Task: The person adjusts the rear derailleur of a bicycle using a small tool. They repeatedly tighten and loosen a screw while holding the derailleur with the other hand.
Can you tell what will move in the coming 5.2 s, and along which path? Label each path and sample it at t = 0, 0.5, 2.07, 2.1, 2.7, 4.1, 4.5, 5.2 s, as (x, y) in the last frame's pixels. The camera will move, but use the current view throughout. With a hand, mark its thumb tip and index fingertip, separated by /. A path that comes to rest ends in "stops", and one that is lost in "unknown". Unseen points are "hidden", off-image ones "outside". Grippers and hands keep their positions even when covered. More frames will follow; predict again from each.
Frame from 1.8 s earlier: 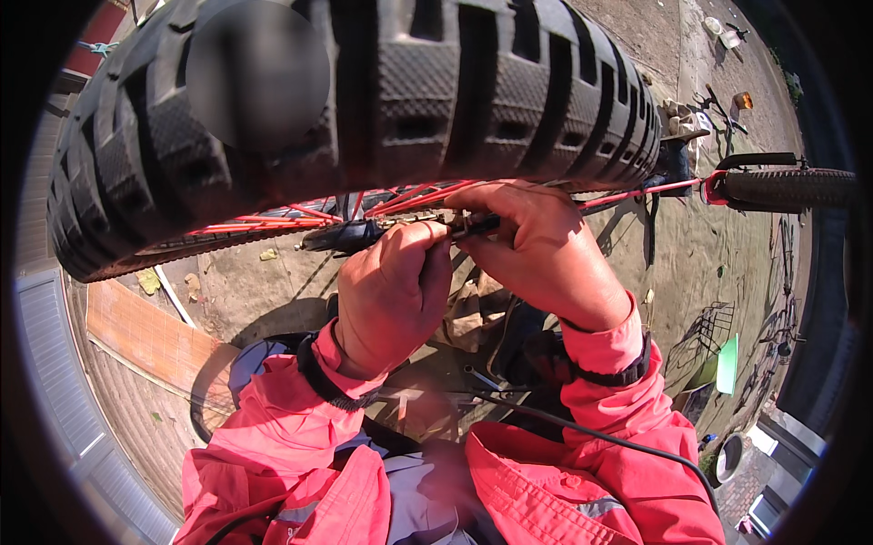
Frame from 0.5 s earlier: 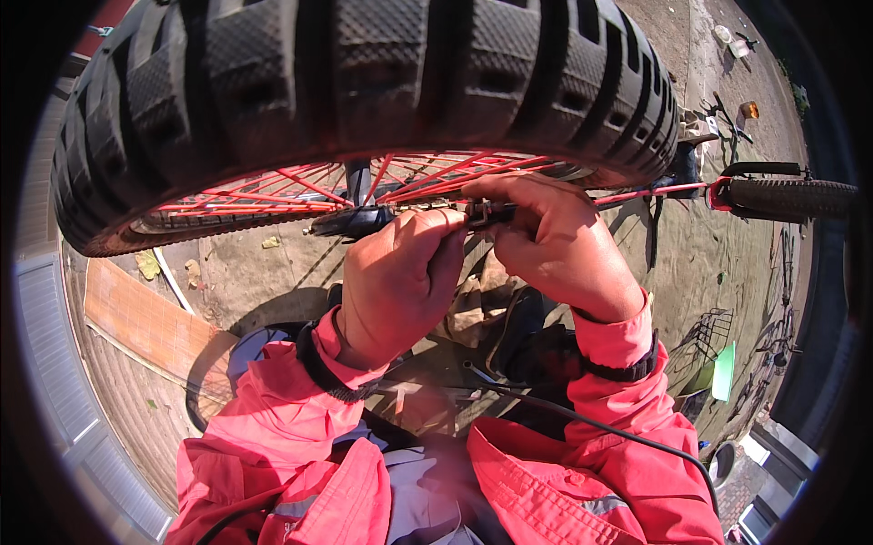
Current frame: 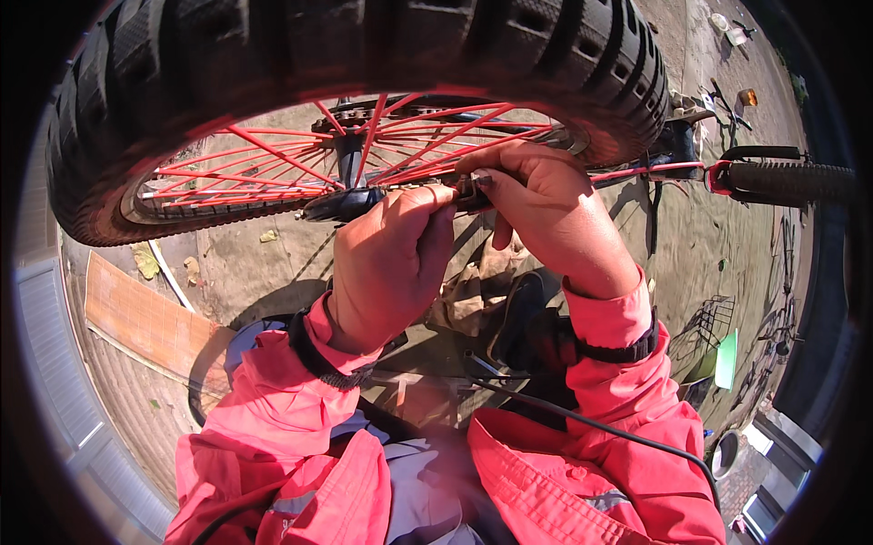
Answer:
left hand: (442, 213)/(444, 198) (450, 197)/(447, 186) (449, 175)/(443, 147) (450, 176)/(445, 148) (452, 179)/(451, 154) (442, 160)/(431, 136) (446, 162)/(436, 139) (445, 166)/(437, 143)
right hand: (485, 176)/(461, 172) (467, 154)/(448, 141) (464, 121)/(451, 126) (464, 121)/(451, 126) (465, 121)/(453, 125) (455, 121)/(435, 127) (452, 123)/(432, 132) (458, 174)/(448, 159)

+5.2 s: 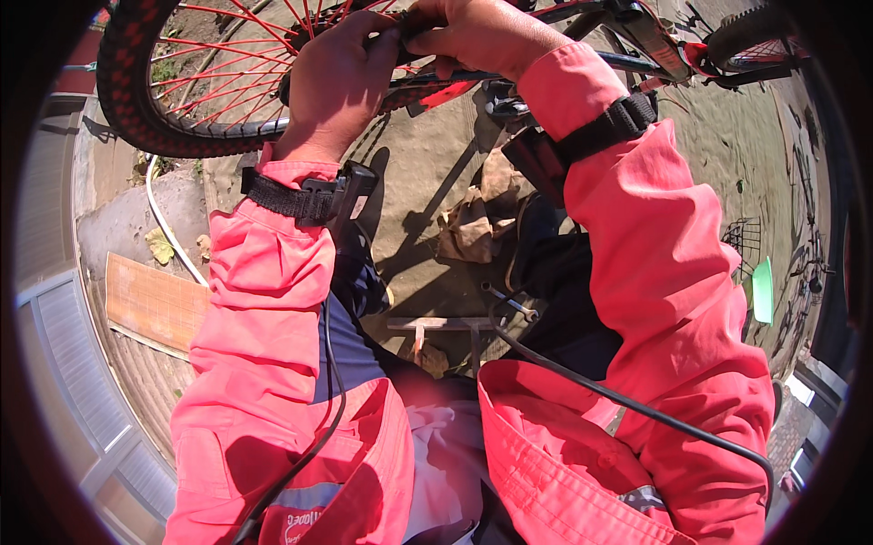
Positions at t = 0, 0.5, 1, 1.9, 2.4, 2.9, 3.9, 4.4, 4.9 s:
small metal bolt: hidden hidden hidden hidden (425, 143) (425, 150) (442, 138) (442, 141) (421, 143)
small dark metal nut: hidden hidden hidden hidden hidden hidden (448, 137) (448, 139) (478, 106)
left hand: (391, 34)/(386, 27) (363, 49)/(357, 42) (339, 68)/(343, 65) (382, 119)/(414, 103) (366, 96)/(440, 90) (369, 100)/(443, 97) (422, 133)/(436, 141) (420, 141)/(442, 139) (411, 144)/(427, 120)
right hand: (407, 44)/(400, 41) (414, 49)/(404, 37) (417, 51)/(411, 37) (507, 96)/(498, 60) (450, 153)/(435, 129) (441, 156)/(426, 137) (450, 151)/(455, 127) (448, 152)/(452, 130) (483, 114)/(480, 96)

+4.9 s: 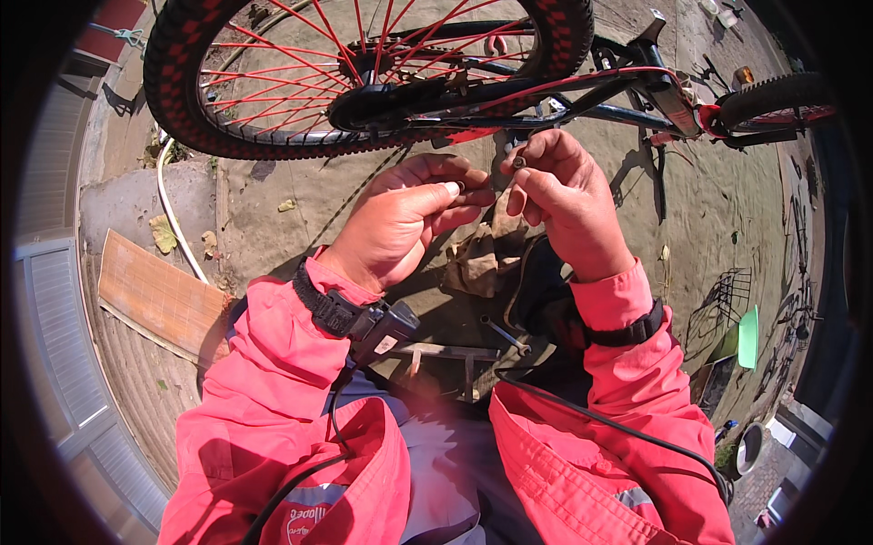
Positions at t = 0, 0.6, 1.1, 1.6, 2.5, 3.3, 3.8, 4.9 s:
small metal bolt: (460, 187) (466, 186) (468, 167) (452, 119) hidden (442, 97) (444, 96) (451, 87)
left hand: (450, 186)/(468, 165) (452, 170)/(460, 159) (448, 162)/(454, 151) (432, 128)/(440, 124) (444, 136)/(449, 127) (445, 123)/(433, 83) (443, 112)/(440, 82) (444, 105)/(445, 75)
right hand: (522, 171)/(521, 152) (472, 196)/(467, 167) (481, 175)/(482, 153) (480, 115)/(487, 79) (475, 111)/(468, 83) stops

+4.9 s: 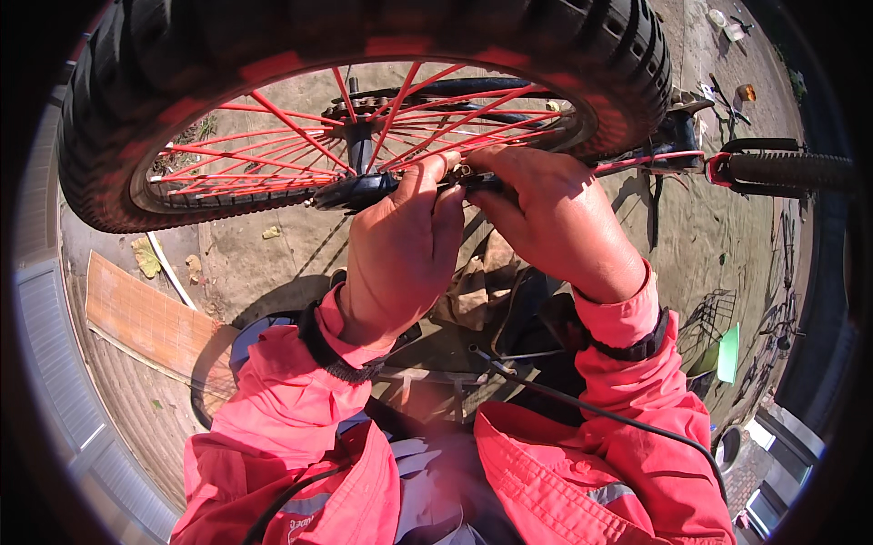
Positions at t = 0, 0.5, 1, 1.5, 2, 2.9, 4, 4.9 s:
left hand: (452, 195)/(454, 155) (456, 199)/(456, 157) (460, 195)/(460, 155) (470, 189)/(468, 152) (471, 188)/(464, 158) (454, 180)/(456, 148) stops
right hand: (481, 199)/(478, 163) (494, 196)/(478, 168) (473, 154)/(471, 171) (474, 145)/(483, 169) (536, 131)/(535, 144) (478, 207)/(475, 187) stops

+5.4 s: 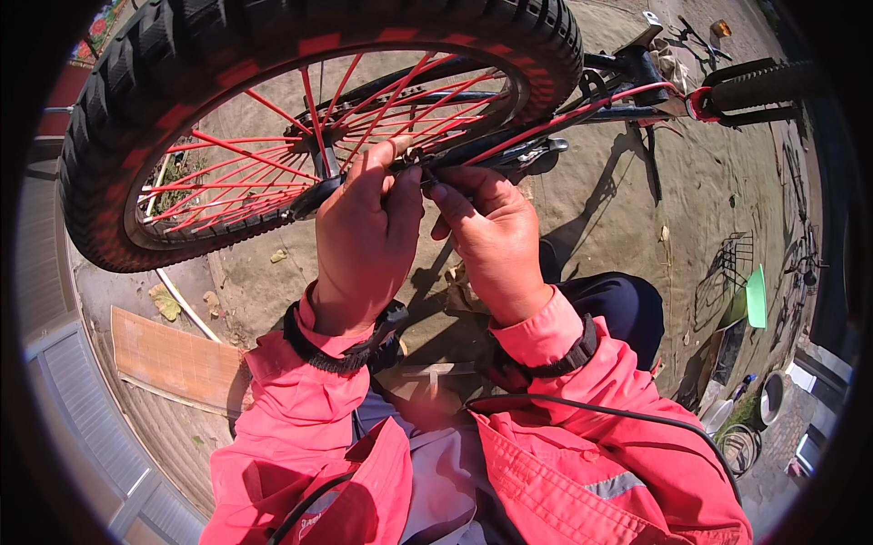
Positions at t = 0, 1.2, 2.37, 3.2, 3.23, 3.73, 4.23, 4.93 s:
left hand: (408, 176)/(408, 150) (411, 177)/(405, 143) (410, 188)/(398, 152) (412, 184)/(399, 147) (412, 187)/(398, 152) (403, 190)/(391, 156) (410, 189)/(390, 155) (404, 188)/(389, 173)
right hand: (434, 192)/(433, 173) (437, 185)/(428, 180) (430, 191)/(436, 178) (445, 183)/(443, 147) stops

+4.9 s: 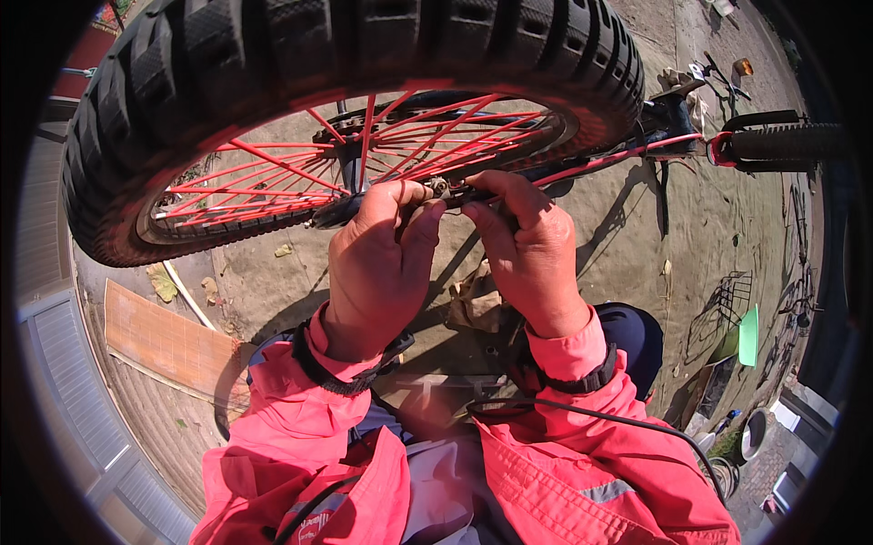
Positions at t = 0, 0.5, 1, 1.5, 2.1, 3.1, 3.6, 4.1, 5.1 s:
left hand: (434, 212)/(420, 195) (426, 215)/(413, 205) (437, 213)/(430, 202) (461, 207)/(458, 190) (492, 333)/(483, 330) (490, 335)/(477, 318) stops

